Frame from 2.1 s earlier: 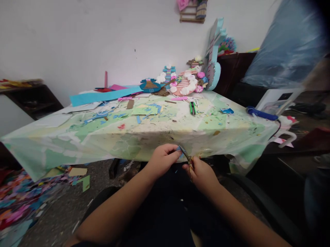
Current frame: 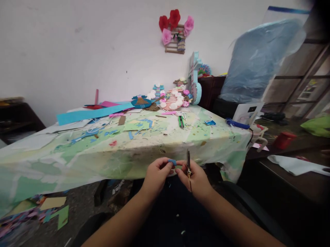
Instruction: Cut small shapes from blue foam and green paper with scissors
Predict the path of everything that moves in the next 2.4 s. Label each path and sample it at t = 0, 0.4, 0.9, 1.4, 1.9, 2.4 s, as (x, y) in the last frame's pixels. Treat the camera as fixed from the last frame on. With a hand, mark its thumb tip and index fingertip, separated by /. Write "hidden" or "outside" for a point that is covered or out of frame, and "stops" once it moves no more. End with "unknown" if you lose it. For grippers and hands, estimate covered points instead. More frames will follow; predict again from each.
gold-handled scissors: (189, 170) (176, 168) (177, 169) (176, 169) (174, 171) (175, 174)
small blue foam piece: (172, 162) (163, 156) (168, 159) (166, 159) (161, 163) (160, 163)
left hand: (174, 163)/(174, 162) (166, 157)/(166, 159) (171, 161)/(170, 164) (170, 161)/(168, 162) (161, 165)/(161, 173) (162, 165)/(164, 173)
right hand: (178, 169)/(179, 168) (172, 175)/(179, 176) (172, 175)/(179, 176) (171, 175)/(178, 177) (171, 179)/(179, 176) (171, 181)/(180, 177)

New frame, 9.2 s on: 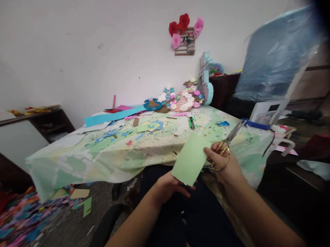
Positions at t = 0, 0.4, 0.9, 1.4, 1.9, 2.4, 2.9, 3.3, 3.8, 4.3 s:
gold-handled scissors: (226, 143) (209, 155) (208, 167) (194, 187) (195, 185) (195, 185) stops
light green paper sheet: (191, 159) (193, 182) (179, 164) (169, 157) (176, 159) (175, 157) (177, 159) stops
left hand: (179, 182)/(193, 172) (185, 175)/(193, 172) (183, 169)/(184, 165) (173, 159)/(171, 155) (185, 170)/(184, 167) (187, 173)/(187, 171) (180, 165)/(182, 170) (183, 169)/(184, 175) (183, 169)/(184, 180) (183, 168)/(184, 180)
right hand: (206, 149)/(214, 150) (195, 160)/(202, 161) (200, 168)/(202, 173) (190, 190)/(193, 196) (190, 190)/(192, 196) (191, 191)/(193, 197) (189, 193)/(190, 199) (192, 191)/(190, 197) (192, 193)/(192, 199) (189, 194)/(192, 198)

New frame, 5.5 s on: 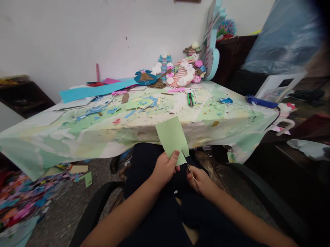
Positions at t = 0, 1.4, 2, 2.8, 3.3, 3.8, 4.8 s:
gold-handled scissors: (190, 169) (190, 160) (177, 140) (176, 135) (194, 134) (202, 130) (176, 152)
light green paper sheet: (172, 140) (179, 142) (168, 123) (168, 123) (165, 138) (174, 123) (174, 125)
left hand: (179, 150)/(178, 163) (185, 153)/(183, 167) (173, 134)/(170, 145) (170, 134)/(169, 143) (162, 149)/(164, 145) (171, 138)/(172, 141) (165, 135)/(164, 143)
right hand: (185, 174)/(185, 178) (185, 169)/(180, 173) (175, 143)/(173, 153) (175, 140)/(171, 151) (179, 144)/(185, 141) (181, 129)/(190, 133) (170, 157)/(175, 164)

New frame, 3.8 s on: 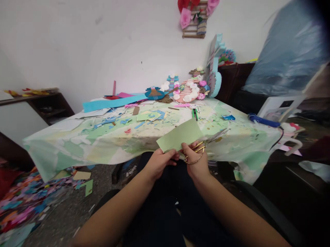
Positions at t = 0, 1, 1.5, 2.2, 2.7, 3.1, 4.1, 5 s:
gold-handled scissors: (204, 144) (178, 163) (179, 165) (180, 164) (181, 165) (181, 166) (183, 144) (189, 140)
light green paper sheet: (179, 137) (180, 138) (181, 139) (183, 137) (184, 137) (184, 138) (187, 120) (175, 127)
left hand: (176, 150)/(177, 153) (171, 147)/(170, 154) (173, 148)/(172, 156) (174, 149)/(171, 155) (175, 150)/(173, 156) (174, 151)/(173, 157) (178, 131)/(178, 132) (170, 135)/(169, 136)
right hand: (186, 142)/(194, 146) (175, 168)/(178, 176) (174, 170)/(178, 177) (175, 170)/(176, 175) (177, 170)/(179, 176) (177, 171)/(179, 177) (176, 149)/(180, 156) (187, 142)/(183, 151)

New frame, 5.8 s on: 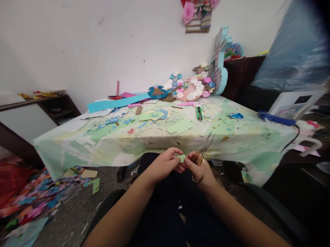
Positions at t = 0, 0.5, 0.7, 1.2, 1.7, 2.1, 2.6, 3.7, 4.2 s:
gold-handled scissors: (203, 152) (213, 155) (205, 134) (200, 123) (200, 126) stops
small green paper cutout: (181, 158) (184, 162) (183, 161) (180, 155) (183, 159) (183, 159) (184, 159) (187, 162) (188, 161)
left hand: (182, 159)/(183, 155) (184, 161)/(184, 160) (184, 159)/(183, 158) (180, 154)/(179, 156) (183, 158)/(181, 159) (183, 161)/(181, 160) (183, 161)/(181, 161) (188, 164)/(186, 169) (189, 162)/(190, 168)
right hand: (184, 158)/(190, 157) (191, 160)/(196, 158) (197, 136)/(194, 144) (199, 121)/(199, 122) (188, 163)/(181, 160) (187, 164)/(184, 163) (185, 161)/(187, 162) (190, 163)/(198, 154) (192, 160)/(204, 159)

